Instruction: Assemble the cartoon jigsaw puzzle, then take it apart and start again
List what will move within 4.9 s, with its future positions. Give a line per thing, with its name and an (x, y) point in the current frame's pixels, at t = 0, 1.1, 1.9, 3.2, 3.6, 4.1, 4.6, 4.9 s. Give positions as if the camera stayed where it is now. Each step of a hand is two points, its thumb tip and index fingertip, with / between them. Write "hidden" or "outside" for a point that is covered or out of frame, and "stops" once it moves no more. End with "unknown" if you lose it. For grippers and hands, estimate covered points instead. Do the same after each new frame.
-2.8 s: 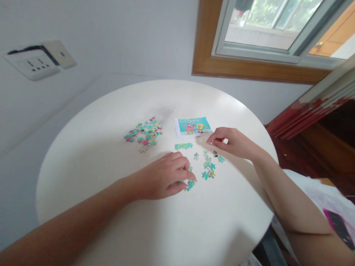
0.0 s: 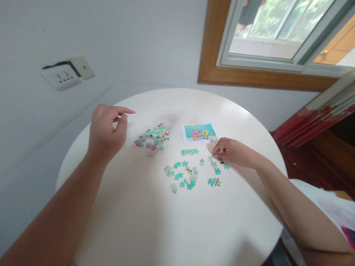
left hand: (126, 116)/(133, 113) (140, 136)/(140, 136) (145, 137)/(142, 135) (146, 156)/(148, 151) (144, 153)/(144, 153) (148, 141)/(148, 139) (152, 142)/(155, 141) (152, 141)/(155, 139)
right hand: (218, 155)/(214, 157) (219, 153)/(214, 157) (217, 154)/(213, 157) (216, 154)/(213, 157) (216, 154)/(213, 157) (223, 145)/(216, 147) (223, 146)/(216, 147) (220, 155)/(211, 156)

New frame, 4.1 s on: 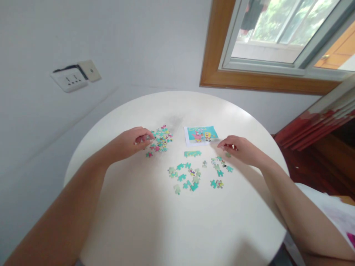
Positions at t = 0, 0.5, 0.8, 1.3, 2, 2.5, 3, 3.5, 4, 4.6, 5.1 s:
left hand: (152, 142)/(152, 140) (157, 143)/(159, 142) (156, 143)/(159, 141) (155, 142)/(159, 141) (157, 142)/(160, 142) (157, 142)/(160, 142) (156, 142)/(159, 141) (168, 156)/(171, 157) (168, 154)/(171, 155) (175, 155)/(185, 150) (173, 154)/(182, 148)
right hand: (226, 147)/(218, 149) (226, 148)/(219, 149) (223, 157)/(214, 158) (224, 168)/(219, 172) (226, 186)/(222, 187) (212, 178)/(203, 178) (202, 188)/(199, 189) (219, 154)/(212, 155) (233, 129)/(230, 130) stops

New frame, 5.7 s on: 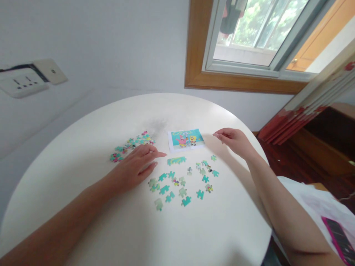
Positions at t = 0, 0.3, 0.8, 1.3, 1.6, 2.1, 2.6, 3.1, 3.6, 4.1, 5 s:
light green puzzle piece: (214, 157) (214, 159) (211, 158) (207, 153) (206, 152) (203, 155) (200, 155) (201, 156) hidden hidden hidden
left hand: (154, 163)/(165, 156) (154, 163)/(164, 156) (154, 164)/(164, 157) (155, 163)/(164, 157) (154, 164)/(165, 157) (154, 164)/(165, 157) (161, 167)/(172, 162) (160, 166)/(170, 161) (158, 165)/(169, 160) (158, 165)/(169, 160) (175, 176)/(188, 172)
right hand: (217, 136)/(214, 138) (218, 161)/(214, 158) (217, 158)/(211, 157) (209, 153)/(209, 154) (216, 149)/(212, 149) (207, 156)/(207, 156) (205, 156)/(201, 154) (206, 156)/(203, 155) (213, 155)/(207, 155) (211, 164)/(205, 164) (206, 166)/(204, 164)

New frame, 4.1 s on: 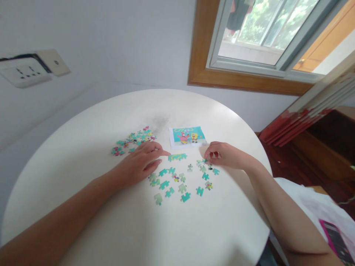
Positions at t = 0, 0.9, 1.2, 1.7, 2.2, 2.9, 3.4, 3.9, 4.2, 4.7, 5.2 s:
left hand: (159, 160)/(170, 156) (176, 172)/(188, 168) (190, 181)/(199, 167) (192, 182)/(200, 169) (175, 162)/(186, 155) (165, 156)/(175, 152) (152, 147)/(162, 144) (148, 144)/(158, 143) (146, 144)/(157, 142) (119, 129)/(130, 127) (119, 130)/(131, 129)
right hand: (211, 161)/(206, 161) (206, 164)/(205, 161) (205, 164)/(204, 161) (204, 164)/(203, 160) (204, 160)/(200, 161) (207, 155)/(201, 158) (211, 150)/(206, 152) stops

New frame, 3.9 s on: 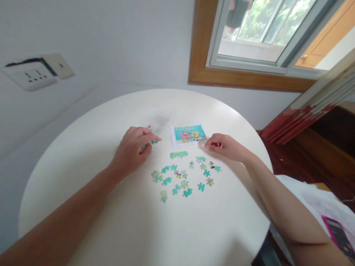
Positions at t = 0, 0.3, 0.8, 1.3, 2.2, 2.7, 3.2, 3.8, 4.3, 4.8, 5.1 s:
left hand: (150, 142)/(160, 141) (149, 142)/(159, 140) (123, 128)/(133, 126) (123, 129)/(134, 128) (115, 131)/(127, 128) (117, 135)/(121, 134) (123, 137)/(126, 136) (141, 134)/(139, 133) (133, 131)/(136, 129) (139, 134)/(137, 132) (139, 134)/(138, 133)

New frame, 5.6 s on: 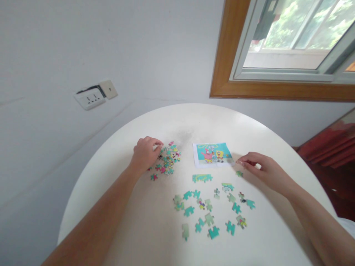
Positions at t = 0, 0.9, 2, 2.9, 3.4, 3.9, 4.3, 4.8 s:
left hand: (160, 146)/(161, 146) (159, 149)/(159, 147) (146, 156)/(146, 155) (148, 167)/(150, 157) (141, 164)/(147, 157) (139, 152)/(146, 150) (169, 156)/(173, 146) (164, 155)/(166, 145)
right hand: (242, 163)/(237, 166) (169, 147)/(168, 146) (196, 145)/(192, 146) (253, 149)/(252, 147) (250, 150)/(249, 149) stops

